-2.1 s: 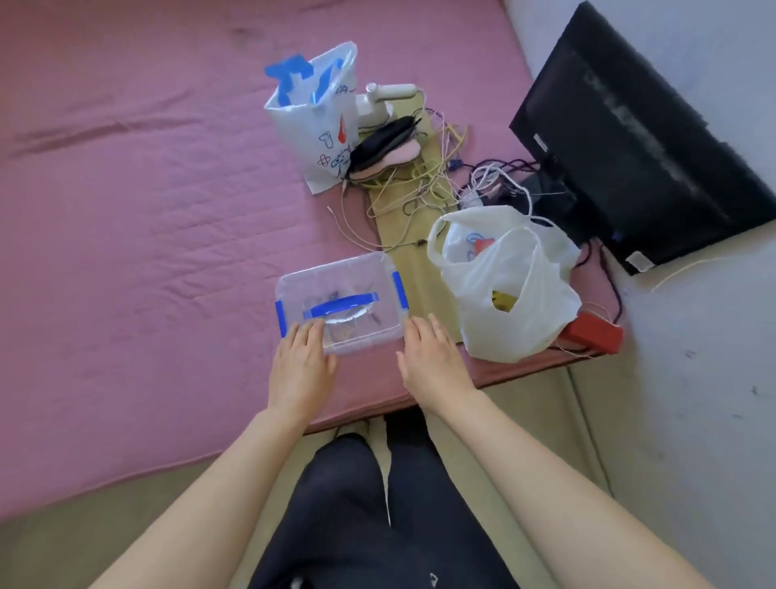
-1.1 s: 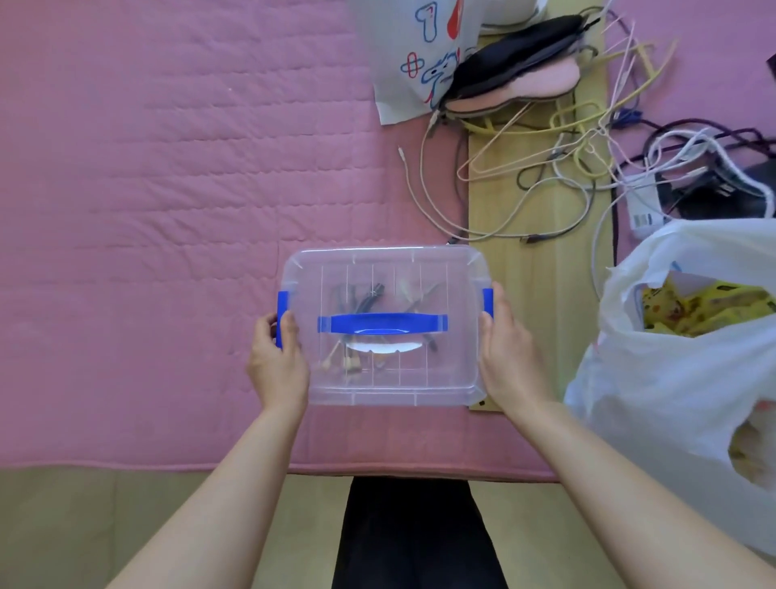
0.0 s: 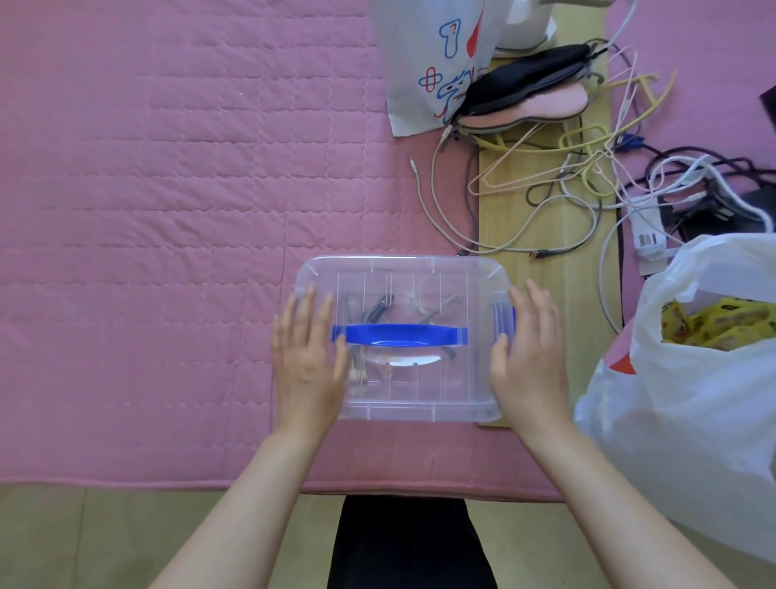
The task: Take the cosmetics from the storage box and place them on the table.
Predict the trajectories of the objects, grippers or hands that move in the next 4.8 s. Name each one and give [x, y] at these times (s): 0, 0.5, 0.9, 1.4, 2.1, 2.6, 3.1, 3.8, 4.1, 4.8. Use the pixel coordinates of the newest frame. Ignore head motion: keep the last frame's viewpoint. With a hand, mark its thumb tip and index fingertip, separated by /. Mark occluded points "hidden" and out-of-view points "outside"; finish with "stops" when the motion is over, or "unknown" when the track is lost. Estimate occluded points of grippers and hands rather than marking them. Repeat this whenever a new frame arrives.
clear plastic lid with blue handle: [400, 336] [403, 333] [415, 305] [421, 148] [409, 213] stops
gray makeup pencil: [438, 308] [438, 308] [438, 308] [438, 308] [438, 308] [438, 308] [438, 308] [438, 308] [438, 308] [409, 342]
left hand: [334, 335]/[324, 295] [383, 343]/[382, 322] [394, 314]/[392, 291] [399, 157]/[397, 140] [386, 211]/[392, 202] [381, 206]/[393, 187] [378, 214]/[385, 196] [363, 343]/[365, 334] [364, 331]/[367, 316] [378, 318]/[377, 309]
right hand: [511, 339]/[515, 291] [428, 351]/[430, 324] [444, 322]/[443, 293] [449, 166]/[446, 139] [437, 214]/[428, 201] [441, 210]/[431, 190] [453, 225]/[451, 190] [437, 353]/[436, 332] [448, 340]/[435, 313] [442, 337]/[427, 318]

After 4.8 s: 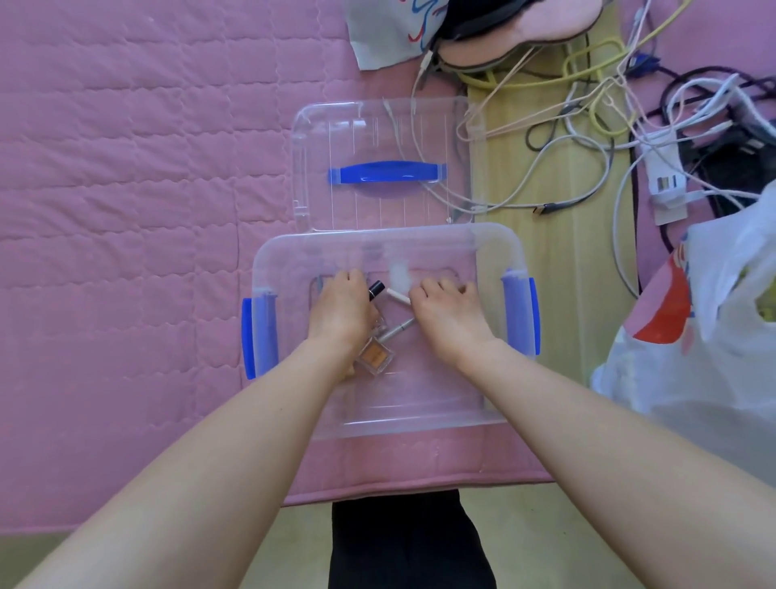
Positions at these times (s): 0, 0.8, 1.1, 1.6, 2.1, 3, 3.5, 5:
black lipstick tube: [375, 290] [388, 311] [384, 308] [392, 315] [419, 322] [421, 330] [418, 315] hidden
white makeup pencil with dark cap: [398, 295] [398, 295] [398, 295] [398, 295] [434, 301] [418, 288] [420, 296] hidden
gray makeup pencil: [401, 327] hidden hidden [396, 357] [401, 367] [433, 305] [448, 294] hidden
orange eyeshadow in clear square case: [376, 357] hidden hidden hidden hidden hidden [444, 327] hidden
left hand: [361, 301]/[359, 290] [373, 319]/[371, 306] [366, 316]/[367, 300] [375, 307]/[380, 298] [406, 310]/[401, 293] [408, 316]/[401, 310] [414, 322]/[406, 321] unknown
right hand: [440, 318]/[419, 296] [390, 360]/[360, 342] [421, 342]/[410, 329] [431, 347]/[409, 330] [439, 350]/[412, 318] [440, 329]/[459, 309] [439, 327]/[445, 321] unknown

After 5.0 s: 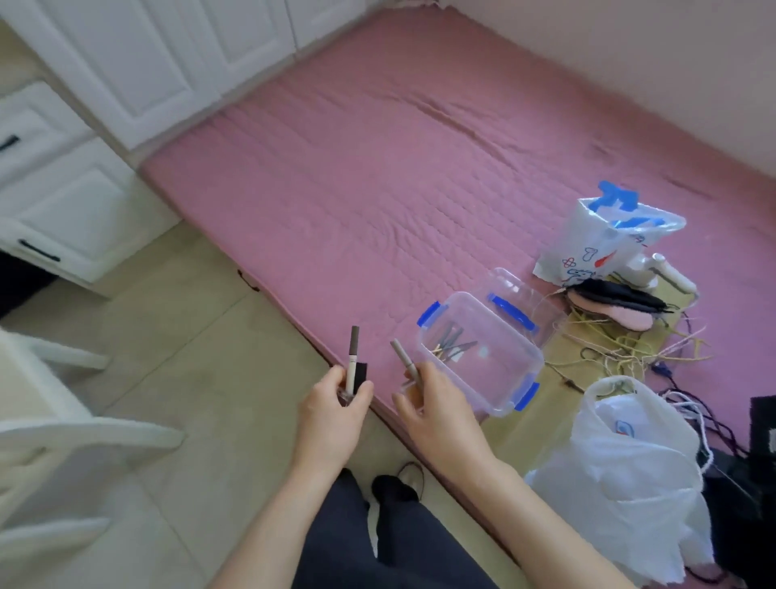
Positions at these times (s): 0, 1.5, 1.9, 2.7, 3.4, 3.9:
black lipstick tube: [360, 375] outside outside outside outside outside
white makeup pencil with dark cap: [352, 361] outside outside outside outside outside
gray makeup pencil: [406, 361] outside outside outside outside outside
orange eyeshadow in clear square case: [412, 389] outside outside outside outside outside
pink eyeshadow in clear square case: [346, 396] outside outside hidden hidden hidden
left hand: [367, 379]/[354, 400] outside outside outside outside outside
right hand: [399, 391]/[406, 391] outside outside outside outside outside

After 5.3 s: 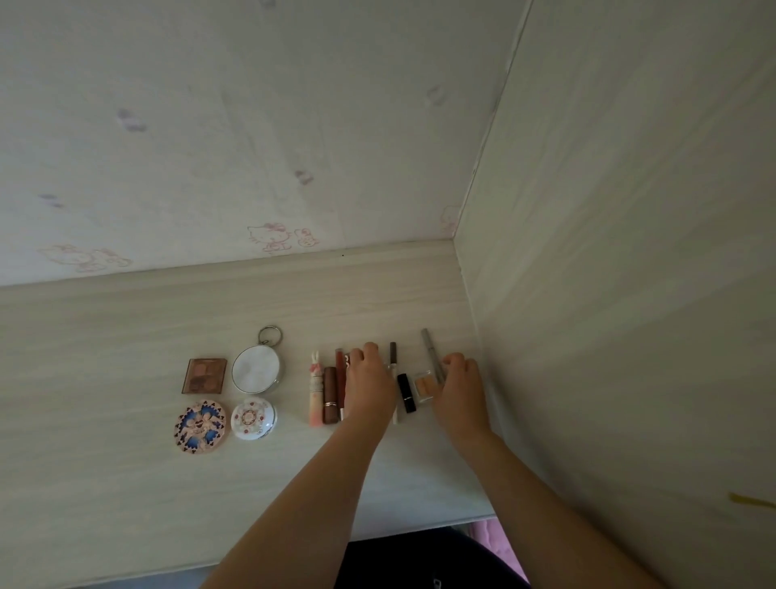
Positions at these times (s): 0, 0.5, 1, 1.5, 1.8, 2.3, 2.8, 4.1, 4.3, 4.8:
left hand: [381, 370]/[376, 351] [380, 378]/[377, 349] [374, 386]/[382, 366] [387, 492]/[408, 444] outside/[463, 588] outside outside unknown
right hand: [441, 381]/[444, 364] [429, 374]/[439, 366] [447, 405]/[458, 380] [430, 531]/[469, 489] outside outside outside unknown

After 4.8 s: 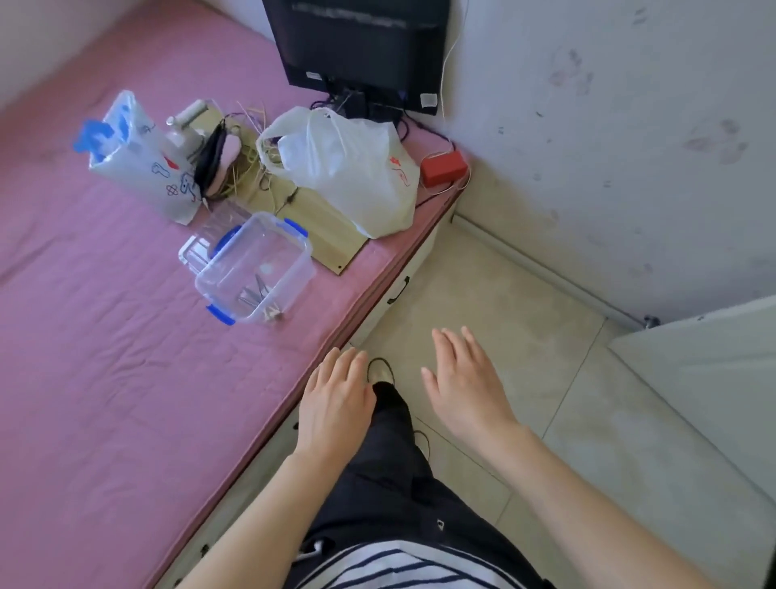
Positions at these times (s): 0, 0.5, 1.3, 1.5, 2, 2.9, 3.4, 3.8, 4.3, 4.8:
pair of gray makeup brushes: hidden [264, 293] [264, 293] [264, 293] [264, 293] [270, 288] [282, 282] [275, 288] [277, 282] [282, 277]
left hand: [363, 385]/[362, 360] [299, 296]/[287, 276] [247, 271]/[243, 272] [244, 274]/[243, 278] [249, 297]/[248, 298] [263, 300]/[262, 305] [259, 301]/[262, 309] [262, 302]/[262, 307] [259, 300]/[260, 305] [265, 295]/[264, 301]
right hand: [424, 363]/[439, 324] [340, 261]/[341, 229] [269, 230]/[259, 215] [263, 241]/[256, 229] [262, 272]/[266, 269] [265, 282]/[274, 287] [273, 276]/[272, 281] [268, 284]/[274, 284] [269, 278]/[273, 274] [273, 269]/[272, 271]

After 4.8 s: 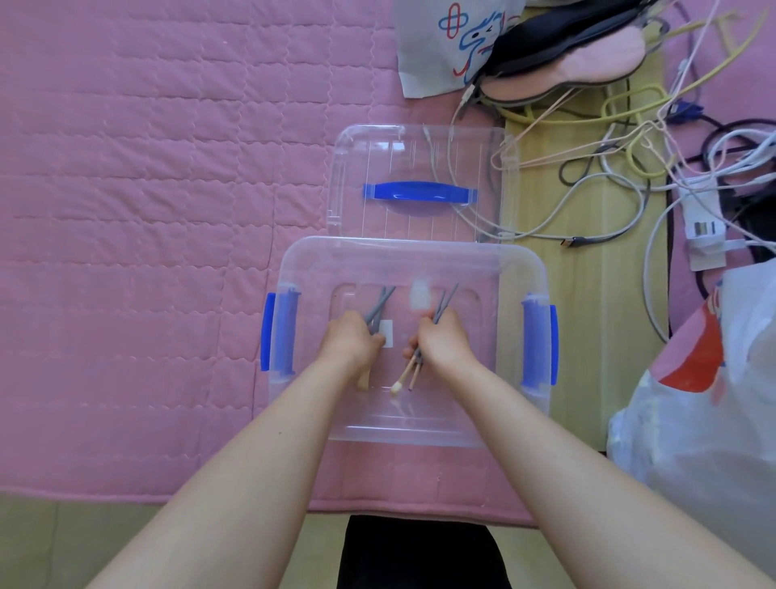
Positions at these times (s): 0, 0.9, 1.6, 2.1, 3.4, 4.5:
bunch of three gray makeup brushes: [372, 330] [317, 526] hidden hidden hidden hidden
pair of gray makeup brushes: [426, 338] outside hidden hidden hidden hidden
left hand: [376, 333]/[366, 333] outside unknown
right hand: [429, 320]/[424, 319] outside/[465, 568] unknown

